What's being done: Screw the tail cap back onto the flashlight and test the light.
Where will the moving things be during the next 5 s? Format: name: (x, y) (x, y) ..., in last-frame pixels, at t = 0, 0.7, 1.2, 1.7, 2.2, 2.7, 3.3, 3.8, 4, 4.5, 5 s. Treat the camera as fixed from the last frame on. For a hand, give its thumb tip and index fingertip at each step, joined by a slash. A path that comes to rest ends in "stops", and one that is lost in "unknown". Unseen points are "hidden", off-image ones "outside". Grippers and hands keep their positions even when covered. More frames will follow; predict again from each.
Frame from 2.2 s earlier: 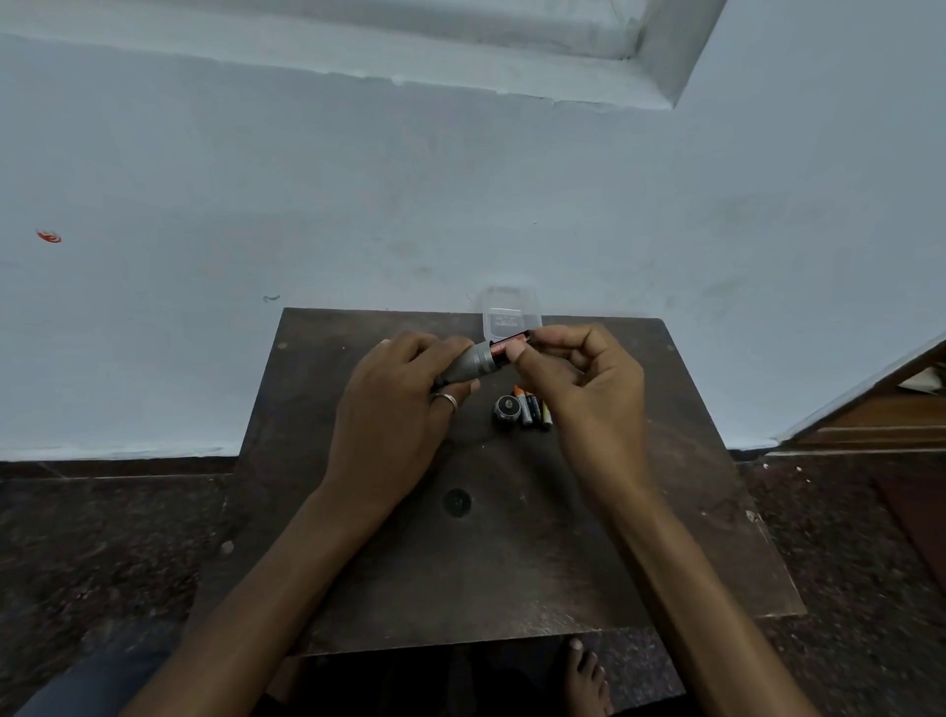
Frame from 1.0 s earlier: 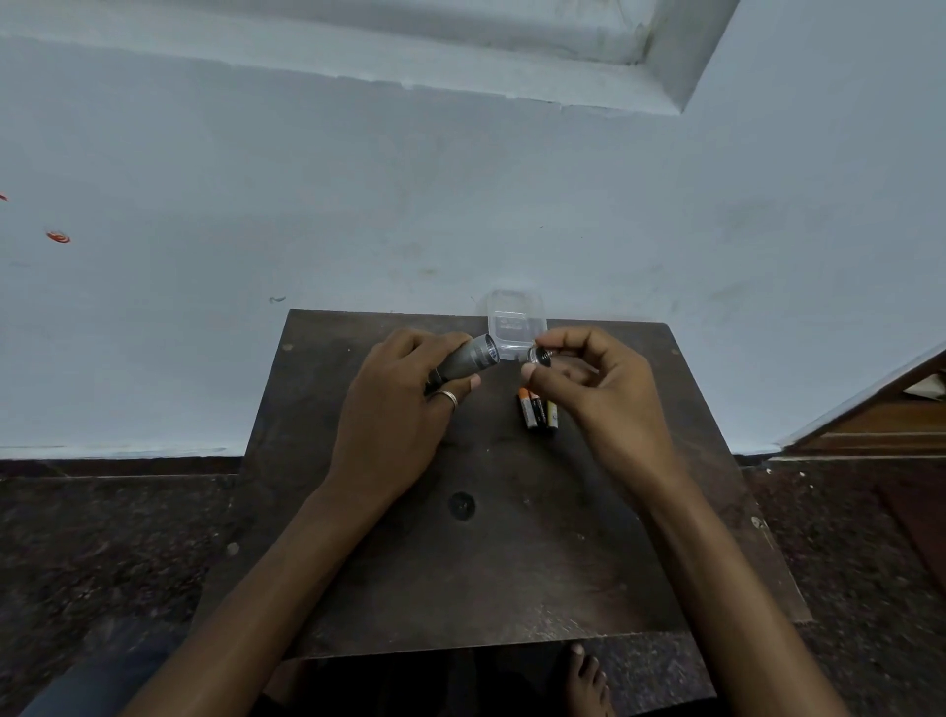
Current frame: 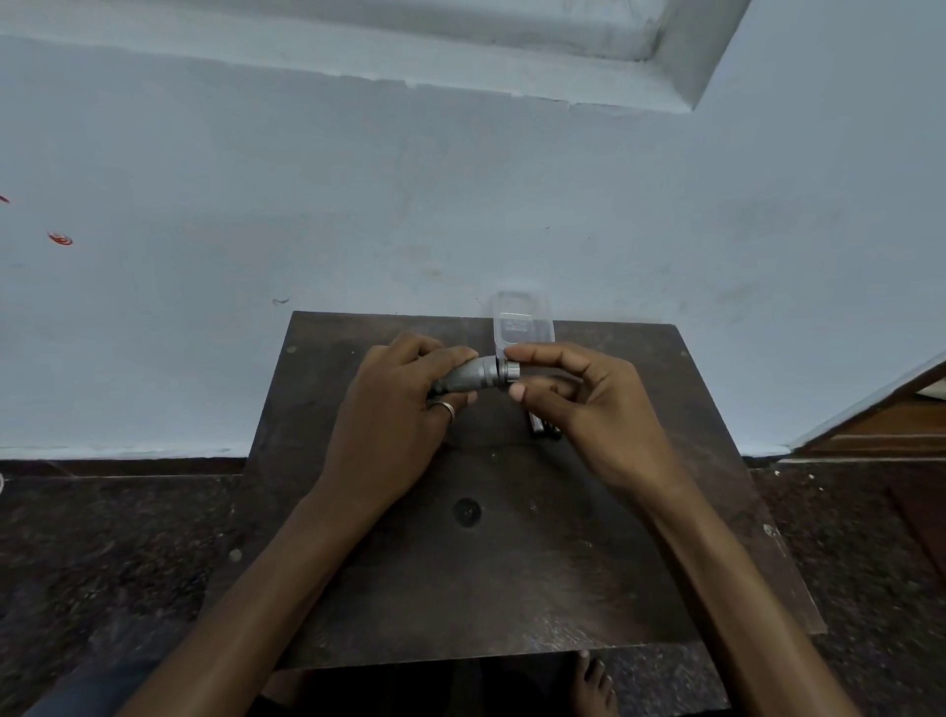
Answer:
silver flashlight: (464, 377) (466, 378) (470, 381) (473, 385) (480, 371) (487, 360) stops
silver tail cap: (510, 371) (514, 375) (522, 381) (525, 387) (541, 369) (548, 367) stops
left hand: (465, 395)/(472, 348) (468, 398)/(465, 362) (475, 400)/(474, 368) (476, 400)/(478, 371) (488, 401)/(464, 336) (449, 345)/(458, 345) (440, 343)/(451, 343) (440, 340)/(452, 342) (438, 341)/(449, 342) (443, 342)/(454, 342) (446, 343)/(460, 346)
right hand: (515, 392)/(508, 352) (519, 394)/(518, 359) (547, 339)/(527, 412) (527, 357)/(521, 415) (529, 386)/(527, 354) (552, 347)/(537, 390) (539, 387)/(542, 342) (554, 348)/(538, 370) (540, 398)/(537, 347) (557, 343)/(539, 394) (555, 346)/(546, 402)

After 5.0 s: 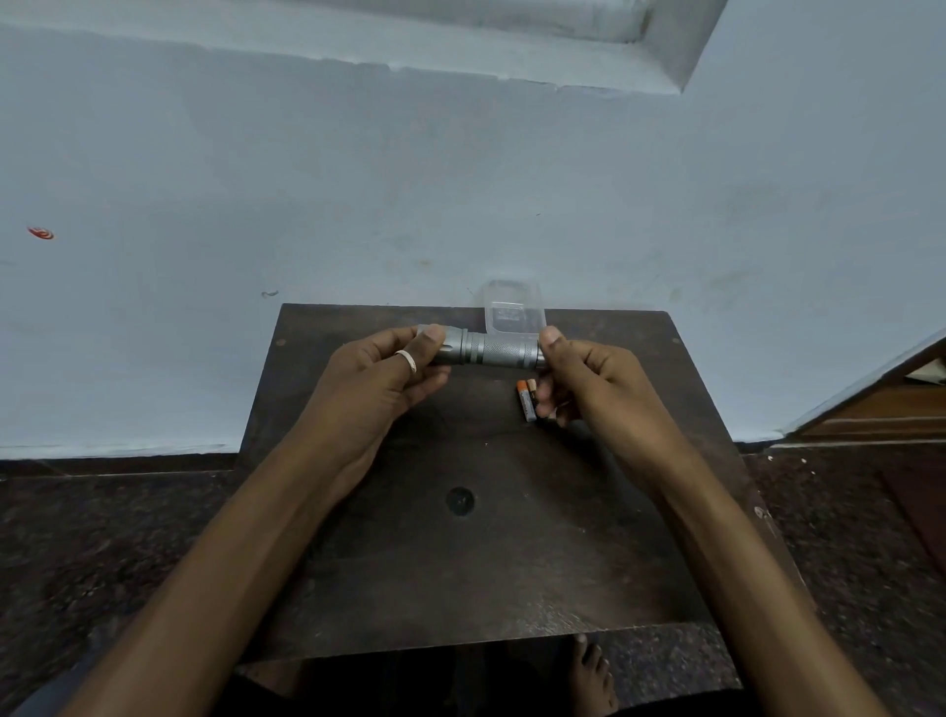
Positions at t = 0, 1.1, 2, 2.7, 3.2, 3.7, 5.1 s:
silver flashlight: (480, 347) (491, 354) (501, 349) (514, 347) (546, 334) (580, 324) (550, 335)
silver tail cap: (541, 353) (552, 359) (556, 334) (573, 329) (606, 314) (640, 308) (601, 303)
left hand: (436, 332)/(450, 335) (446, 344)/(457, 337) (466, 367)/(459, 349) (315, 271)/(407, 303) (294, 266)/(392, 293) (290, 267)/(390, 292) (301, 269)/(391, 293)
right hand: (546, 333)/(538, 390) (546, 325)/(553, 385) (521, 334)/(551, 329) (538, 326)/(561, 325) (572, 314)/(598, 310) (605, 307)/(631, 306) (567, 316)/(623, 286)

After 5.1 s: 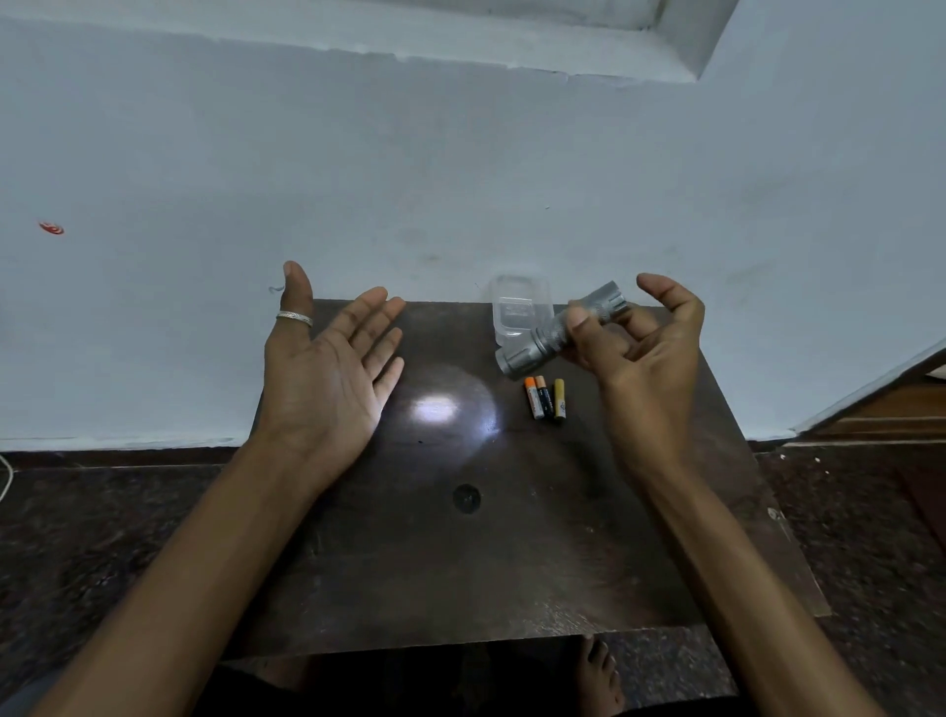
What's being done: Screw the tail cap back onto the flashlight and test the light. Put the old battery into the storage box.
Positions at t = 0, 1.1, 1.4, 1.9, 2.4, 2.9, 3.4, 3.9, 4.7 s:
silver flashlight: (559, 331) (572, 300) (567, 304) (555, 319) (545, 319) (537, 319) (530, 324) (493, 336) (319, 266)
silver tail cap: (612, 299) (633, 317) (629, 312) (617, 302) (606, 298) (598, 299) (591, 303) (536, 299) (308, 234)
left hand: (307, 264)/(398, 288) (306, 270)/(398, 291) (305, 271)/(399, 290) (306, 267)/(396, 292) (308, 268)/(397, 291) (311, 267)/(399, 292) (307, 267)/(397, 293) (481, 377)/(480, 326) (309, 303)/(315, 291)
right hand: (577, 312)/(634, 282) (585, 308)/(623, 295) (587, 309)/(621, 298) (587, 301)/(624, 293) (579, 297)/(611, 297) (570, 296)/(604, 296) (566, 302)/(582, 301) (503, 313)/(548, 292) (321, 293)/(331, 286)

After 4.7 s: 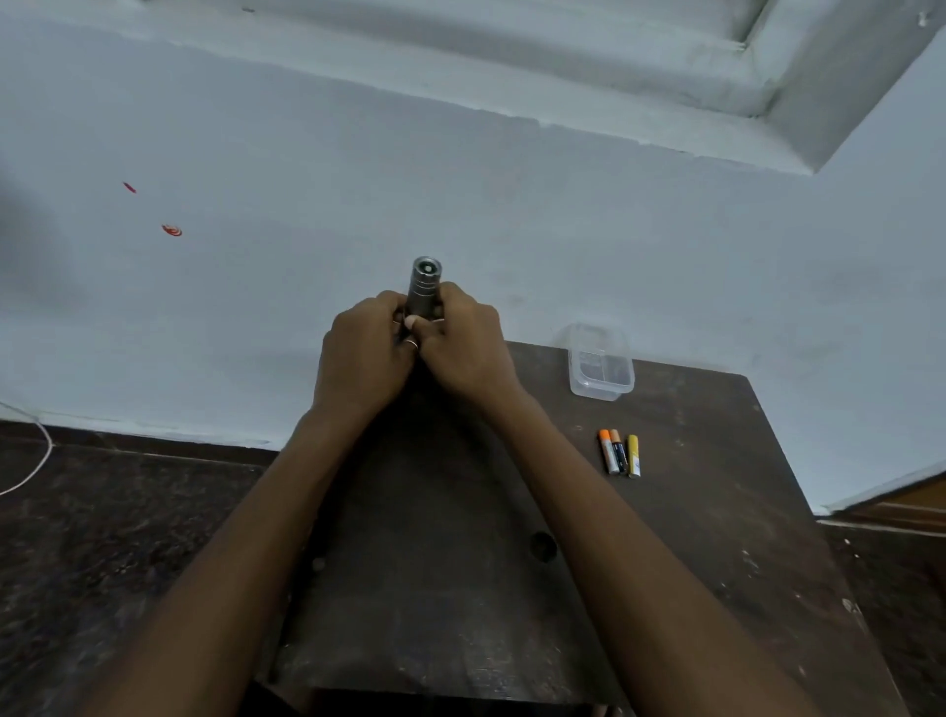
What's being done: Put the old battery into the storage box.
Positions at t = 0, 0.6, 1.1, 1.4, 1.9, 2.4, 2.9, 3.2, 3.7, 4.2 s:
orange and silver battery: (608, 451) (608, 451) (613, 460) (608, 465) (616, 346) (606, 368) hidden hidden hidden hidden
pair of yellow and black batteries: (627, 452) (627, 452) (633, 447) (627, 445) (634, 429) (607, 344) (591, 354) (592, 357) (593, 356) (600, 357)
left hand: (405, 330)/(409, 318) (417, 360)/(387, 324) (589, 461)/(619, 432) (609, 467)/(592, 452) (611, 340)/(605, 335) (577, 345)/(579, 313) (583, 359)/(577, 329) stops
right hand: (418, 322)/(426, 316) (484, 360)/(491, 350) (625, 448)/(638, 462) (630, 452)/(620, 442) (646, 439)/(628, 424) (623, 345)/(604, 342) (604, 355)/(612, 336) (593, 353)/(587, 343) (601, 351)/(594, 342) (612, 357)/(594, 338)

